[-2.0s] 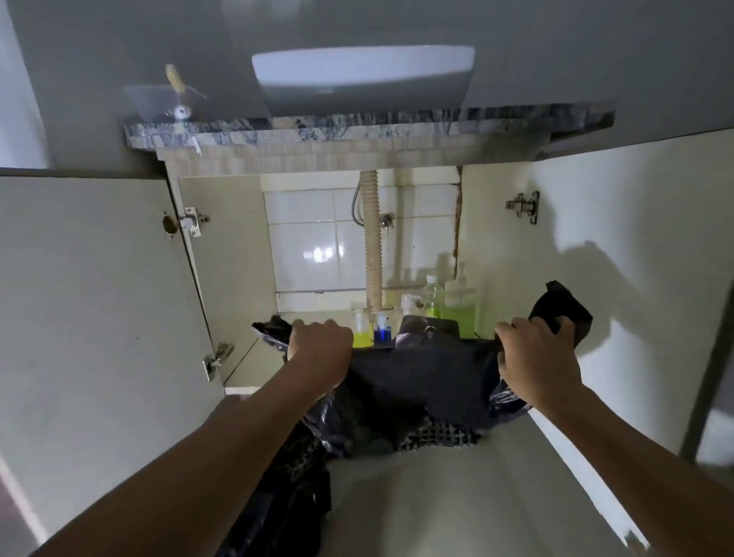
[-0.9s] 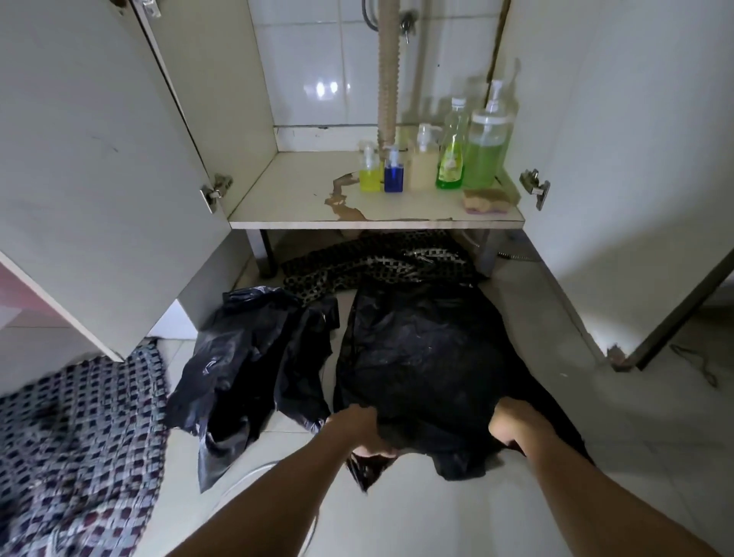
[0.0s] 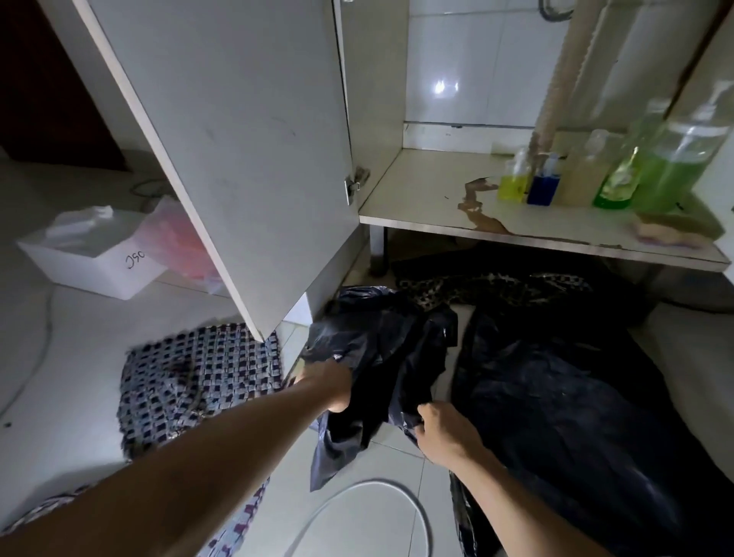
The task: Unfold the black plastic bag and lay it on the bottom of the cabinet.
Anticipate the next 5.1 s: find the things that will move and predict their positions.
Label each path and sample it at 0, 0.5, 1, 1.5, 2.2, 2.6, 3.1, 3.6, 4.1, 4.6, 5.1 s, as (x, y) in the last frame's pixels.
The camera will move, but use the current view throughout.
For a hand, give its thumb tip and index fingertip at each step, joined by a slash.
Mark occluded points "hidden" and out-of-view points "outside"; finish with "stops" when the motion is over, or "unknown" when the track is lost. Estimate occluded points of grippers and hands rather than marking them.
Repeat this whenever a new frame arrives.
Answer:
black plastic bag: (390, 362) (390, 367) (403, 373) (414, 347) (414, 342) (385, 326) (384, 365) (381, 366) (498, 237) (696, 289) outside
left hand: (331, 389)/(334, 375) (369, 372)/(379, 329) (369, 359)/(378, 324) (337, 289)/(347, 277) (392, 265)/(407, 248) (327, 180)/(342, 187) (378, 239)/(375, 240) (383, 248)/(389, 234) (534, 94)/(540, 63) (638, 188)/(634, 167) (732, 273)/outside
right hand: (417, 421)/(426, 427) (394, 363)/(419, 369) (411, 325)/(434, 334) (444, 249)/(483, 280) (445, 184)/(472, 222) (456, 292)/(474, 279) (416, 408)/(436, 410) (392, 327)/(405, 309) (628, 185)/(637, 194) outside outside

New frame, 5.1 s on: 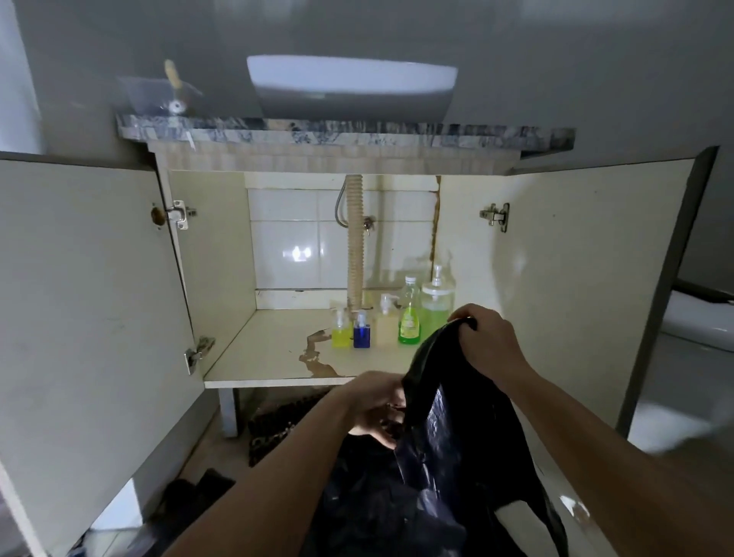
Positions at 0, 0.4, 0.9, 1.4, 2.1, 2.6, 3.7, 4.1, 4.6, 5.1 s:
black plastic bag: (464, 442) (446, 456) (402, 438) (379, 437) (410, 448) (432, 455) (416, 505) (412, 545) (398, 537) (398, 537)
left hand: (415, 394)/(425, 402) (430, 461)/(421, 433) (343, 355)/(350, 353) (351, 358)/(370, 350) (348, 406)/(347, 394) (357, 396)/(355, 391) outside/(379, 545) outside (288, 525)/(280, 489) outside
right hand: (466, 324)/(447, 321) (451, 327)/(434, 330) (479, 354)/(471, 356) (429, 370)/(423, 359) (472, 363)/(446, 365) (483, 371)/(475, 381) (503, 528)/(486, 502) outside (322, 539)/(325, 516) (288, 556)/outside

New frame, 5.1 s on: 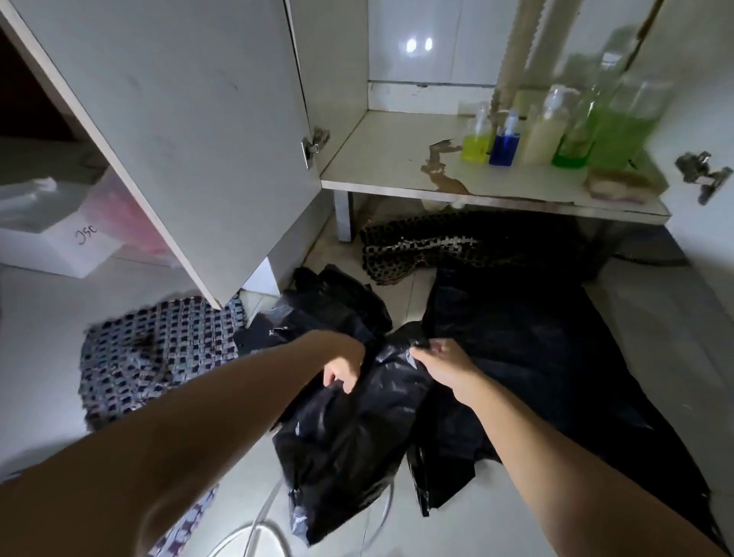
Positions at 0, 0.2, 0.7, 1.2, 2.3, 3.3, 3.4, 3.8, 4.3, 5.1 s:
black plastic bag: (350, 431) (375, 348) (631, 98) outside (636, 277) (606, 295) (602, 305) (586, 313) (602, 279) (570, 284)
left hand: (348, 391)/(342, 385) (376, 305)/(375, 287) (500, 74)/(488, 104) (611, 5)/(618, 70) (567, 213)/(556, 186) (536, 167)/(551, 167) (541, 166)/(557, 169) (518, 190)/(531, 179) (520, 152)/(524, 159) (486, 185)/(499, 190)
right hand: (410, 351)/(414, 364) (447, 246)/(454, 266) (588, 205)/(617, 149) (697, 85)/(703, 133) (727, 127)/(707, 141) (705, 137)/outside (606, 165)/(645, 120) (631, 194)/(622, 204) (632, 209)/(660, 140) outside/(730, 172)

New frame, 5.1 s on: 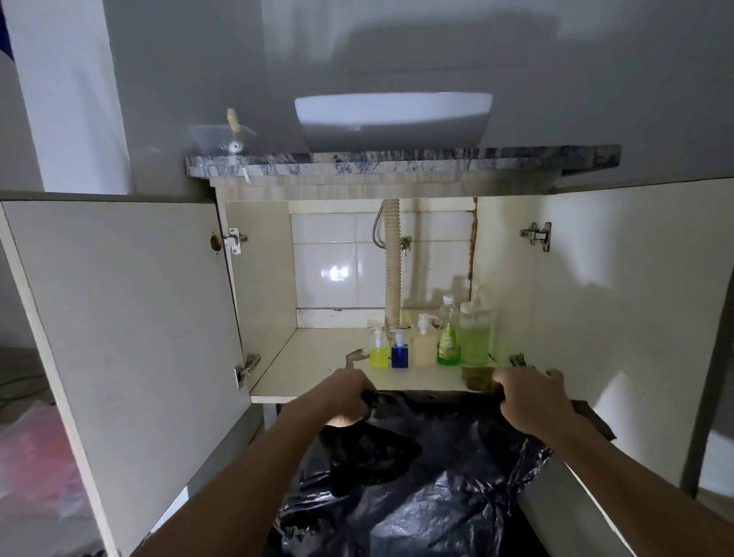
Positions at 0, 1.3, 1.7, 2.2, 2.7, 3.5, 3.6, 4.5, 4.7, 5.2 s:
black plastic bag: (419, 477) (440, 419) (436, 499) outside outside stops
black plastic bag: hidden outside outside outside outside outside outside outside outside (153, 454)
left hand: (358, 405)/(371, 405) (357, 368)/(376, 366) (380, 555)/(408, 543) outside (309, 483)/(306, 463) outside outside (224, 453)/(209, 453) (240, 452)/(236, 442) (253, 399)/(258, 371)
right hand: (511, 389)/(496, 382) (511, 352)/(515, 342) (550, 523)/(546, 518) outside (344, 519)/(340, 486) outside outside outside outside/(248, 524) (308, 371)/(306, 361)

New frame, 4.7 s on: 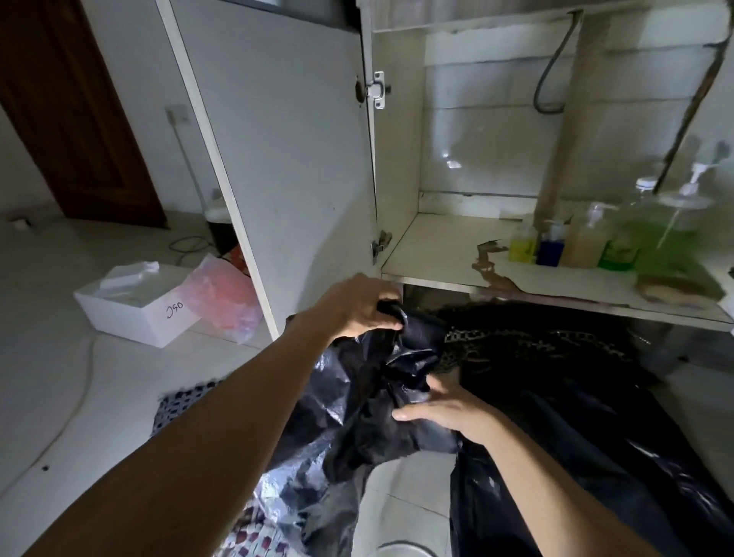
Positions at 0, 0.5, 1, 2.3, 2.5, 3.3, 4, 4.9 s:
black plastic bag: (356, 413) (446, 315) (680, 307) (663, 408) (644, 405) (604, 384) (592, 499) (581, 457)
black plastic bag: hidden (443, 413) (443, 413) (443, 413) (443, 413) (443, 413) (443, 413) (372, 418)
left hand: (402, 323)/(396, 313) (433, 270)/(432, 241) (553, 259)/(552, 249) (562, 336)/(559, 324) (560, 303)/(559, 299) (516, 399)/(515, 400) outside/(518, 527) (352, 432)/(331, 413)
right hand: (390, 413)/(402, 386) (505, 246)/(502, 234) outside/(715, 314) outside outside outside/(727, 425) outside (415, 455)/(431, 457)

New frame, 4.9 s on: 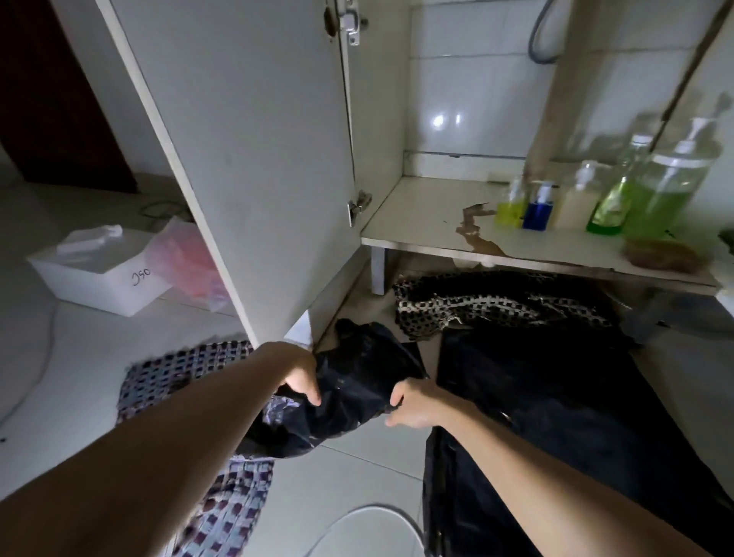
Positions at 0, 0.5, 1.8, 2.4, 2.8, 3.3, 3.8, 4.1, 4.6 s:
black plastic bag: (344, 385) (332, 384) (543, 301) (601, 325) (677, 325) (605, 330) (604, 308) (656, 310) (574, 315)
left hand: (322, 400)/(302, 381) (279, 432)/(248, 428) (597, 224)/(630, 213) (562, 194)/(597, 194) (599, 206)/(604, 83) (554, 245)/(534, 228) (518, 202)/(501, 197) (524, 183)/(504, 180) (509, 233)/(507, 218)
right hand: (389, 421)/(405, 423) (340, 425)/(341, 432) (654, 244)/(605, 178) (644, 318)/(634, 281) (689, 189)/(706, 186) (705, 295)/(704, 259) outside/(720, 179) (690, 133)/(649, 91) (731, 267)/outside

